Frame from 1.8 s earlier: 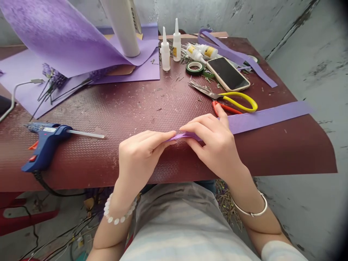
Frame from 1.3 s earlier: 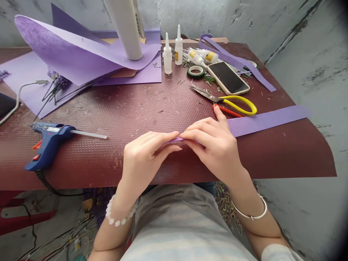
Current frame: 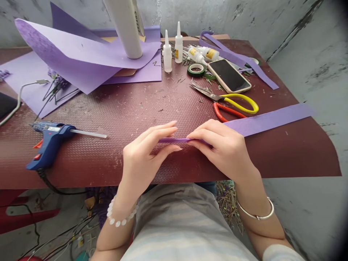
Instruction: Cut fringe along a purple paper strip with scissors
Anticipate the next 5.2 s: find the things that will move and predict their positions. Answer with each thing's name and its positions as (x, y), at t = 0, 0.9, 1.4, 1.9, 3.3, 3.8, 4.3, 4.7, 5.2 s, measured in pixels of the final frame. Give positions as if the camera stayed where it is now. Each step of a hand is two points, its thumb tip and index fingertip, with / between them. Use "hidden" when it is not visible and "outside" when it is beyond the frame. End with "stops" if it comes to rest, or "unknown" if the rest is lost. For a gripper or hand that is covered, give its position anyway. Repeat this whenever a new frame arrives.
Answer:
long purple paper strip: (237, 128) (240, 129) (239, 130) (239, 132) (229, 135) (239, 136) stops
left hand: (175, 143)/(179, 132) (167, 140)/(174, 144) (180, 140)/(181, 143) (174, 138)/(175, 146) (179, 143)/(185, 148) (166, 139)/(173, 142) (175, 153)/(179, 139) (169, 145)/(179, 140) (169, 145)/(178, 133)
right hand: (191, 137)/(188, 142) (188, 140)/(187, 142) (186, 138)/(187, 144) (191, 136)/(191, 145) (193, 139)/(185, 149) (192, 135)/(188, 140) (192, 136)/(188, 144) (183, 144)/(182, 139) (214, 130)/(207, 141)

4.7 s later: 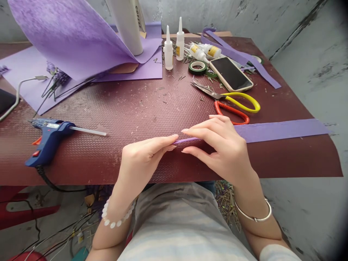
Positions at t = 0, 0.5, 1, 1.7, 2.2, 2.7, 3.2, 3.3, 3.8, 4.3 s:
left hand: (169, 144)/(179, 138) (170, 144)/(178, 132) (174, 149)/(181, 129) (166, 143)/(176, 142) (162, 138)/(171, 135) (163, 138)/(171, 134) (163, 137)/(171, 132) (163, 137)/(172, 132) (168, 142)/(178, 143) (173, 145)/(181, 146)
right hand: (183, 143)/(182, 137) (216, 128)/(208, 139) (185, 139)/(179, 142) (178, 142)/(177, 145) (196, 133)/(188, 135) (186, 140)/(195, 152) (183, 155)/(202, 171) (185, 154)/(195, 169) (186, 139)/(177, 144) (183, 141)/(180, 150)

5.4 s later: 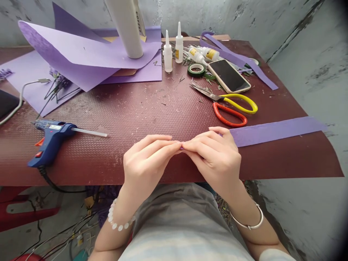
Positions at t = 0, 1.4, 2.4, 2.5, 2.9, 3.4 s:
long purple paper strip: (236, 137) (238, 137) (214, 137) (211, 137) (211, 140) (209, 142)
left hand: (177, 148)/(183, 146) (170, 144)/(178, 150) (167, 138)/(173, 143) (167, 138)/(173, 144) (168, 140)/(177, 146) (179, 145)/(180, 144)
right hand: (184, 141)/(185, 148) (187, 139)/(184, 145) (231, 133)/(226, 142) (220, 132)/(216, 135) (185, 147)/(185, 137) (191, 140)/(190, 147)

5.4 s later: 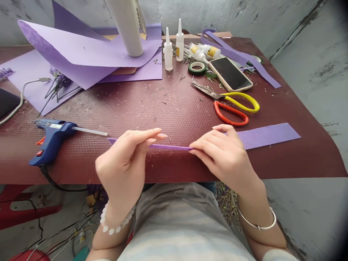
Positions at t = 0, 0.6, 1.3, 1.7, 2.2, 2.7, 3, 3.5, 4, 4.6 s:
left hand: (154, 141)/(170, 133) (173, 142)/(178, 150) unknown

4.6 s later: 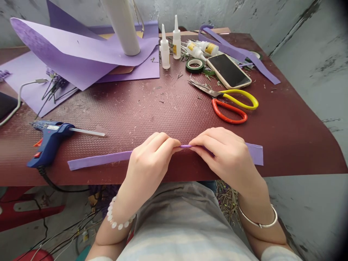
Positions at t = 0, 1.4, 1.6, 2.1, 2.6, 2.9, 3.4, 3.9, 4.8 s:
long purple paper strip: (183, 146) (179, 142) (178, 142) (176, 143) (178, 130) (187, 115) (186, 133) (179, 141) (173, 135)
left hand: (177, 143)/(180, 149) (157, 142)/(163, 143) (159, 136)/(166, 142) (157, 139)/(165, 140) unknown
right hand: (193, 142)/(191, 148) (198, 134)/(197, 143) (199, 134)/(198, 142) (198, 135)/(196, 142) (205, 128)/(203, 135) (210, 124)/(211, 130) (207, 128)/(201, 133) (201, 134)/(193, 138) (240, 126)/(227, 136)

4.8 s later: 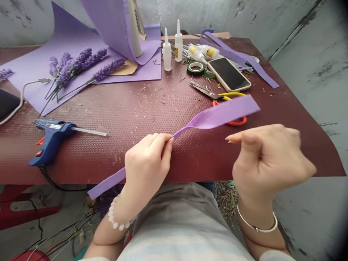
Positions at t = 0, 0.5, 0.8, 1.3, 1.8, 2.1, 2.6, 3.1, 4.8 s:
long purple paper strip: (174, 136) (175, 139) (175, 135) (179, 140) (185, 145) (182, 145) (184, 143) (183, 146) (166, 142)
left hand: (169, 138)/(172, 143) (172, 139)/(174, 144) (172, 140)/(173, 143) (173, 142)/(176, 140) (179, 148)/(187, 146) (172, 143)/(178, 152) (178, 143)/(182, 145) (184, 146)/(184, 146) (148, 135)/(152, 121)
right hand: (240, 128)/(227, 137) (195, 143)/(178, 129) (189, 144)/(177, 130) (195, 133)/(190, 130) (193, 139)/(188, 145) (198, 136)/(193, 143) (193, 142)/(188, 142) (195, 141)/(193, 147) (201, 137)/(201, 143)

